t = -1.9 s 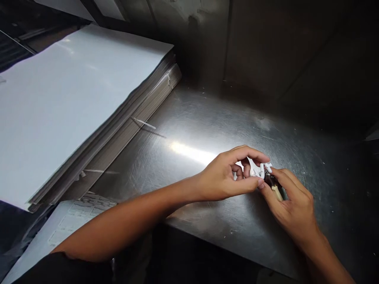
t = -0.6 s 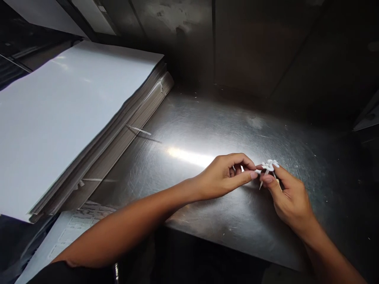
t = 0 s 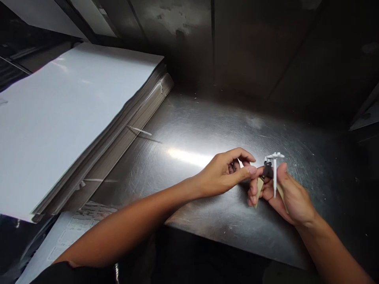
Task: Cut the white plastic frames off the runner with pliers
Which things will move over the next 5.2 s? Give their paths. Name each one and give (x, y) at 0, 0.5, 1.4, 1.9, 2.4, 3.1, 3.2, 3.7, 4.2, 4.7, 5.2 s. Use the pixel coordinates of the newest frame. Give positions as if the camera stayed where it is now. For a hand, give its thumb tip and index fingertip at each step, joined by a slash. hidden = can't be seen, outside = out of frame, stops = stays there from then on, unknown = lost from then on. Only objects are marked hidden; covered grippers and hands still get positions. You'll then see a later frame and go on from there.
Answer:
cutting pliers with cream handles: (266, 176) (267, 179) (265, 182) (265, 180) (264, 181) (266, 185) (265, 185) (265, 184) (263, 184) (269, 178) (269, 180)
small white plastic runner without frames: (274, 163) (260, 170) (255, 168) (252, 167) (253, 174) (252, 171) (251, 169) (250, 166) (247, 163) (255, 166) (257, 168)
left hand: (261, 172)/(254, 165) (258, 180)/(266, 171) (261, 164)/(248, 165) (256, 161)/(246, 162) (255, 168)/(254, 167) (257, 160)/(248, 163) (256, 160)/(246, 163) (250, 162)/(245, 162) (249, 162)/(243, 162) (260, 168)/(240, 164) (257, 170)/(244, 170)
right hand: (278, 162)/(250, 181) (259, 179)/(259, 181) (253, 178)/(252, 175) (254, 179)/(250, 173) (255, 179)/(252, 171) (249, 181)/(251, 177) (248, 181)/(250, 177) (249, 180)/(249, 175) (248, 180)/(248, 176) (257, 174)/(252, 169) (256, 174)/(251, 169)

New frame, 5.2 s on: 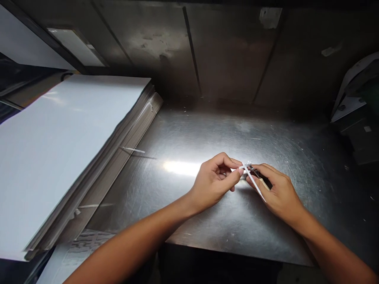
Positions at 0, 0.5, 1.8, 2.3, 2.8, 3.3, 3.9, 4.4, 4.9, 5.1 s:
cutting pliers with cream handles: (262, 179) (261, 179) (261, 180) (263, 180) (256, 183) (256, 188) (258, 189) (260, 188) (259, 184) (259, 184)
small white plastic runner without frames: (247, 170) (247, 171) (240, 165) (240, 166) (241, 170) (243, 177) (243, 175) (241, 170) (240, 167) (240, 166)
left hand: (247, 171)/(236, 173) (246, 175)/(239, 177) (241, 159)/(229, 165) (240, 163)/(229, 167) (243, 160)/(239, 168) (246, 166)/(240, 170) (248, 162)/(239, 170) (243, 172)/(240, 169) (244, 166)/(238, 164) (241, 160)/(233, 163)
right hand: (248, 175)/(244, 171) (248, 176)/(245, 174) (250, 175)/(247, 174) (250, 176)/(248, 171) (246, 181)/(242, 179) (242, 186)/(240, 186) (246, 186)/(251, 198) (246, 185)/(245, 192) (247, 183)/(242, 182) (247, 183)/(242, 180)

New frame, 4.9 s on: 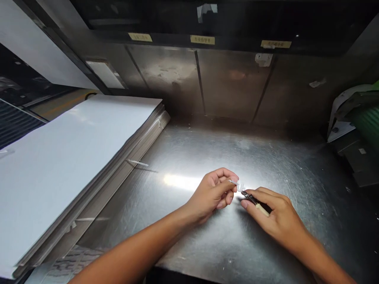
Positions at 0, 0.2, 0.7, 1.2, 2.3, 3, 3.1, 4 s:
cutting pliers with cream handles: (258, 204) (257, 204) (261, 201) (261, 202) (260, 203) (267, 197) (273, 197) (285, 207)
small white plastic runner without frames: (238, 185) (238, 184) (243, 188) (246, 188) (243, 187) (243, 189) (246, 192) (254, 202)
left hand: (242, 184)/(236, 182) (239, 178)/(231, 181) (243, 181)/(231, 187) (247, 188)/(235, 193) (243, 186)/(230, 192) (245, 185)/(229, 192) (247, 187)/(231, 194) (255, 210)/(243, 206)
right hand: (245, 202)/(240, 201) (245, 202)/(241, 199) (250, 197)/(244, 194) (246, 198)/(240, 201) (251, 198)/(244, 198) (254, 192)/(249, 189) (255, 193)/(251, 187) (258, 198)/(258, 196)

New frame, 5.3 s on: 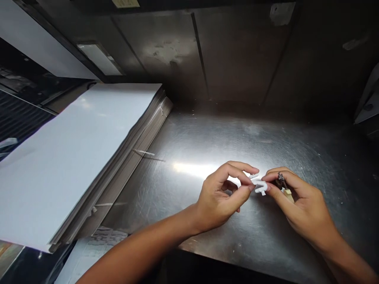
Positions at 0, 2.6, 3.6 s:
cutting pliers with cream handles: (284, 186) hidden outside

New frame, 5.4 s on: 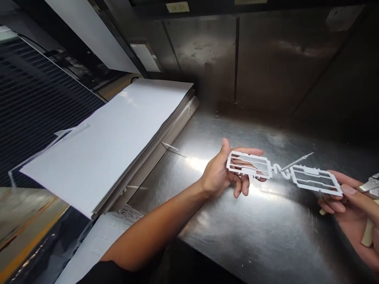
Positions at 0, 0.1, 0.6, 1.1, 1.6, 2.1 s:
cutting pliers with cream handles: (368, 197) (368, 197) (361, 201) (329, 201) (294, 230) (316, 207)
white plastic runner with two rectangular frames: (281, 171) (282, 170) (273, 168) (266, 155) (259, 186) (258, 206)
left hand: (225, 135)/(263, 154) (224, 135)/(263, 154) (221, 138)/(256, 153) (239, 138)/(246, 144) (264, 170)/(261, 168) (267, 189)/(265, 185)
right hand: (342, 186)/(327, 173) (343, 187)/(327, 175) (342, 185)/(324, 179) (300, 197)/(306, 192) (271, 227)/(268, 222) (297, 201)/(297, 189)

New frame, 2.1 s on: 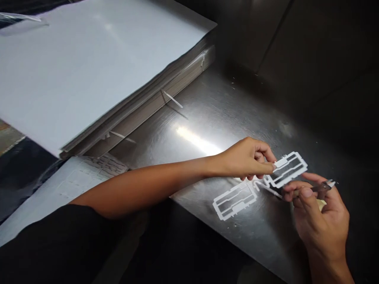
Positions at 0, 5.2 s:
cutting pliers with cream handles: (316, 195) (309, 204)
white plastic runner with two rectangular frames: (261, 184) (256, 198)
left hand: (274, 171)/(273, 167) (274, 107)/(268, 158)
right hand: (300, 187)/(299, 177) (282, 194)/(274, 195)

